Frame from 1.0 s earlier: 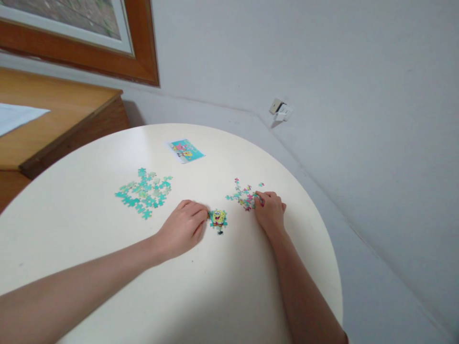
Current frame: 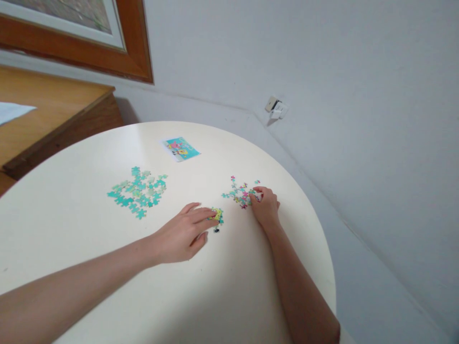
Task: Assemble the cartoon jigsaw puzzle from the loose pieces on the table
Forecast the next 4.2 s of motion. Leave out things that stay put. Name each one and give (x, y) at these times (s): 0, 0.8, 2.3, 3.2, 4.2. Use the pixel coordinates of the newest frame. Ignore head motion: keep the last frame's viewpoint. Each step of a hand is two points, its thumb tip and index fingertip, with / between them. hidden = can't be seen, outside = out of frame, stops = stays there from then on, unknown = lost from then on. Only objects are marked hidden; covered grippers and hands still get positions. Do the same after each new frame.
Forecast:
assembled SpongeBob puzzle section: (216, 218) (211, 210) stops
left hand: (205, 233)/(221, 226) (201, 223)/(215, 218) stops
right hand: (252, 194)/(253, 189) (250, 188)/(248, 186) (233, 190)/(238, 194) stops

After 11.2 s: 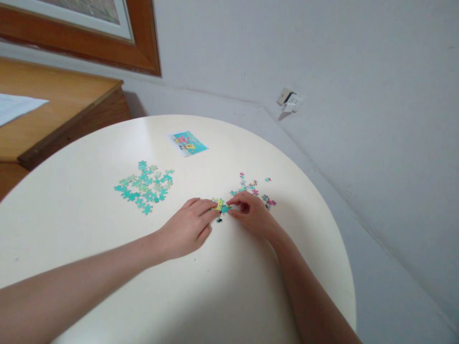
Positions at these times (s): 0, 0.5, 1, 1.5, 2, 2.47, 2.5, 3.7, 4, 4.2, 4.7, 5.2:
left hand: (209, 221)/(224, 215) (209, 221)/(223, 215) (209, 221)/(223, 217) (209, 222)/(223, 220) (206, 214)/(219, 211) (204, 213)/(217, 207) (204, 213)/(217, 207) (206, 213)/(218, 210) (206, 214)/(216, 214) stops
right hand: (229, 210)/(227, 207) (233, 205)/(228, 204) (253, 194)/(246, 187) (251, 194)/(245, 190) (252, 194)/(244, 187) (250, 194)/(245, 187) (250, 194)/(245, 188) (250, 194)/(245, 189) (250, 194)/(245, 189) (245, 194)/(242, 187) (238, 197)/(235, 192) (236, 197)/(232, 195)

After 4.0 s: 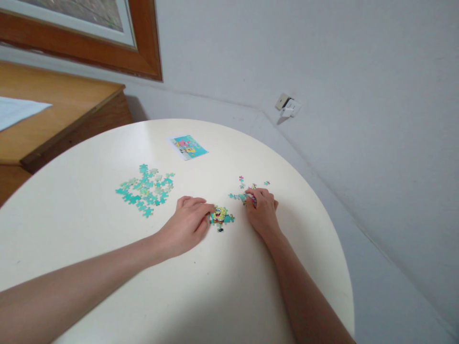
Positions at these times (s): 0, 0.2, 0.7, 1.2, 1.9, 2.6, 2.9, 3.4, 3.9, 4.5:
right hand: (249, 198)/(245, 192) (244, 197)/(241, 190) (238, 200)/(234, 195) (235, 200)/(231, 198) (236, 200)/(232, 200) (235, 202)/(230, 204) (235, 201)/(230, 202) (237, 198)/(230, 200) stops

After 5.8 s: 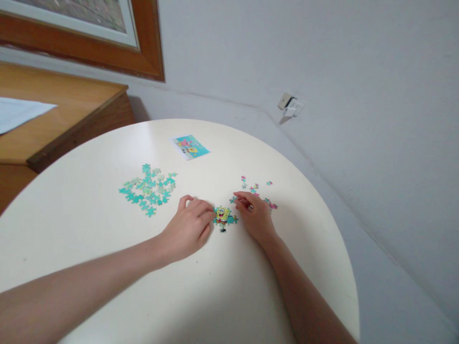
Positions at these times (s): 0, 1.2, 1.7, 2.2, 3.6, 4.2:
assembled SpongeBob puzzle section: (222, 217) (229, 226) stops
turquoise jigsaw piece: (233, 200) (225, 208) (224, 210) stops
left hand: (208, 221)/(217, 223) (218, 236)/(228, 238) stops
right hand: (237, 200)/(231, 195) (228, 209)/(221, 206) (228, 211)/(221, 209) (228, 211)/(222, 208) (230, 207)/(227, 210) (231, 206)/(227, 207)

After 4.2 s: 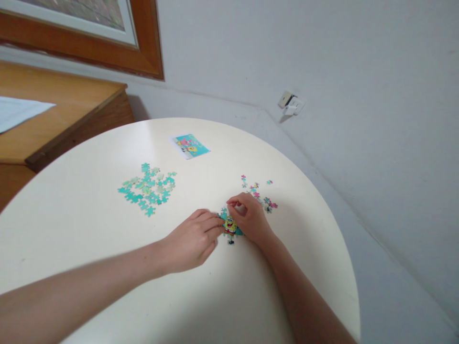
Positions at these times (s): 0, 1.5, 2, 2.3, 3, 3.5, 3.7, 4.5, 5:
right hand: (232, 206)/(228, 207) (239, 199)/(233, 200) (252, 195)/(249, 193) (252, 196)/(248, 193) (251, 196)/(249, 191) stops

